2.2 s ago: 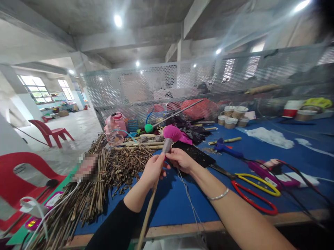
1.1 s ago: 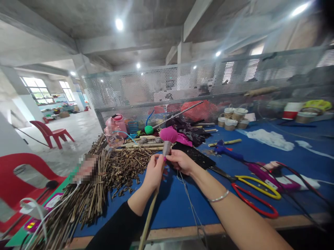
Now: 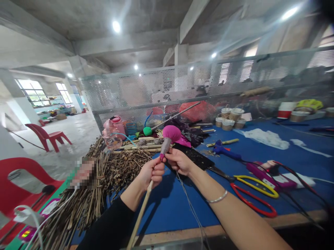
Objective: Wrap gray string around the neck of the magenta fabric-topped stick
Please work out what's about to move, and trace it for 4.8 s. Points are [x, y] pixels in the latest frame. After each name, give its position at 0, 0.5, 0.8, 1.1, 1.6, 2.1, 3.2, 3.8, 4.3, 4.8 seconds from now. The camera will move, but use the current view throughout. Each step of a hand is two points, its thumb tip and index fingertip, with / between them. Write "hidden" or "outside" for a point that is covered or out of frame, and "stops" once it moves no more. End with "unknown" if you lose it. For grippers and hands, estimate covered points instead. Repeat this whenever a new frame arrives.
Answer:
wooden stick with magenta fabric top: [150, 186] [150, 189] [147, 190] [148, 190] [147, 191] [148, 191] [148, 191] [151, 190] [148, 192] [152, 195]
gray string: [188, 198] [186, 197] [178, 197] [178, 197] [178, 197] [178, 197] [187, 202] [188, 201] [187, 197] [188, 197]
left hand: [162, 157]/[164, 161] [162, 157]/[162, 167] [156, 155]/[158, 164] [156, 156]/[158, 164] [156, 158]/[158, 166] [158, 159]/[159, 167] [153, 153]/[156, 166] [165, 167]/[162, 167] [162, 159]/[162, 166] [165, 160]/[164, 161]
right hand: [165, 155]/[165, 155] [161, 162]/[162, 163] [169, 150]/[172, 144] [169, 154]/[170, 144] [166, 159]/[165, 147] [164, 158]/[163, 145] [158, 160]/[162, 162] [161, 158]/[164, 161] [163, 156]/[166, 159] [162, 155]/[167, 159]

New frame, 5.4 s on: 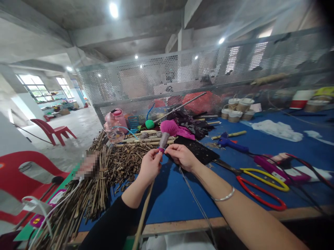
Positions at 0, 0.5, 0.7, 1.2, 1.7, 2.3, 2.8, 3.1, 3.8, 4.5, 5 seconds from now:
wooden stick with magenta fabric top: [151, 186] [152, 183] [161, 182] [151, 183] [151, 180] [153, 181] [157, 179] [159, 180] [153, 182] [152, 185] [149, 184]
left hand: [164, 150]/[163, 152] [165, 151]/[165, 155] [167, 156]/[172, 159] [164, 151]/[161, 155] [160, 151]/[164, 152] [168, 155]/[163, 150] [165, 151]/[170, 156] [163, 150]/[166, 156] [161, 148]/[163, 155] [165, 153]/[167, 161] [161, 152]/[164, 159]

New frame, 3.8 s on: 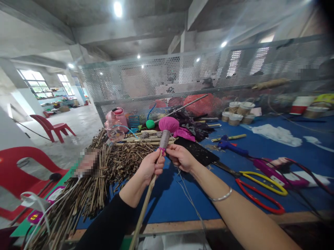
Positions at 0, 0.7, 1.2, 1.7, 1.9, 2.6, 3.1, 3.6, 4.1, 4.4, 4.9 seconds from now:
wooden stick with magenta fabric top: [153, 181] [151, 184] [149, 183] [150, 186] [151, 184] [153, 185] [150, 188] [144, 189] [154, 184] [151, 187] [151, 183]
left hand: [162, 148]/[164, 155] [166, 153]/[167, 161] [162, 151]/[164, 159] [168, 158]/[164, 162] [168, 154]/[167, 161] [167, 154]/[164, 160] [167, 159]/[164, 156] [160, 153]/[160, 155] [164, 153]/[170, 157] [167, 157]/[164, 157] [164, 151]/[164, 156]

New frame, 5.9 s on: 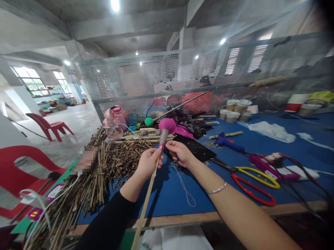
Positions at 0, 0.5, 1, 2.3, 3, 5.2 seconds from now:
wooden stick with magenta fabric top: [152, 180] [155, 180] [152, 179] [143, 174] [145, 168] [143, 176]
gray string: [183, 184] [184, 186] [181, 180] hidden hidden [184, 171]
left hand: [163, 148]/[163, 154] [168, 157]/[163, 152] [163, 151]/[165, 152] [148, 144]/[149, 149] [150, 144]/[153, 150] [152, 146]/[153, 152]

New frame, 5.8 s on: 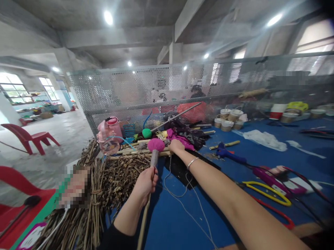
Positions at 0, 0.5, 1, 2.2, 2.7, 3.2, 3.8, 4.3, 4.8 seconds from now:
wooden stick with magenta fabric top: [149, 196] [148, 200] [148, 200] [147, 201] [144, 206] [145, 210] [146, 206] [147, 206] [148, 201]
gray string: [187, 186] [187, 186] [187, 188] [207, 166] [215, 192] [223, 218] [214, 208] [210, 201] [191, 168]
right hand: [167, 148]/[170, 145] [164, 142]/[169, 142] [163, 138]/[165, 138] [184, 112]/[181, 113] unknown

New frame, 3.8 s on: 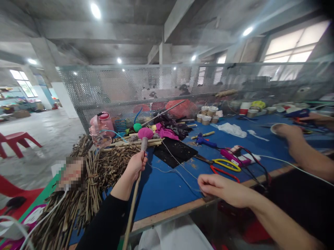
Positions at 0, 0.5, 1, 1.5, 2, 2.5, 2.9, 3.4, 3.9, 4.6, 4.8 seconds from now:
wooden stick with magenta fabric top: [138, 181] [139, 180] [139, 177] [139, 177] [138, 181] [145, 179] [146, 179] [145, 180] [147, 182] [151, 181] [149, 186]
gray string: [188, 173] [186, 170] [175, 153] [178, 144] [184, 159] [172, 183] [178, 178] [177, 178] [180, 178] [181, 181] [181, 182]
left hand: [145, 150]/[146, 156] [147, 150]/[148, 156] [144, 149]/[146, 155] [143, 149]/[146, 155] [144, 150]/[147, 156] [154, 149]/[155, 156] [149, 148]/[153, 154] [152, 151]/[154, 158] [155, 150]/[156, 158] [154, 149]/[157, 156] [161, 158]/[156, 156]
right hand: [202, 188]/[207, 195] [191, 159]/[195, 168] [153, 131]/[156, 134] [156, 107]/[157, 110] [173, 139]/[175, 135] [156, 156]/[152, 151] [156, 150]/[159, 154] [156, 147]/[153, 146] [157, 149]/[159, 153] stops

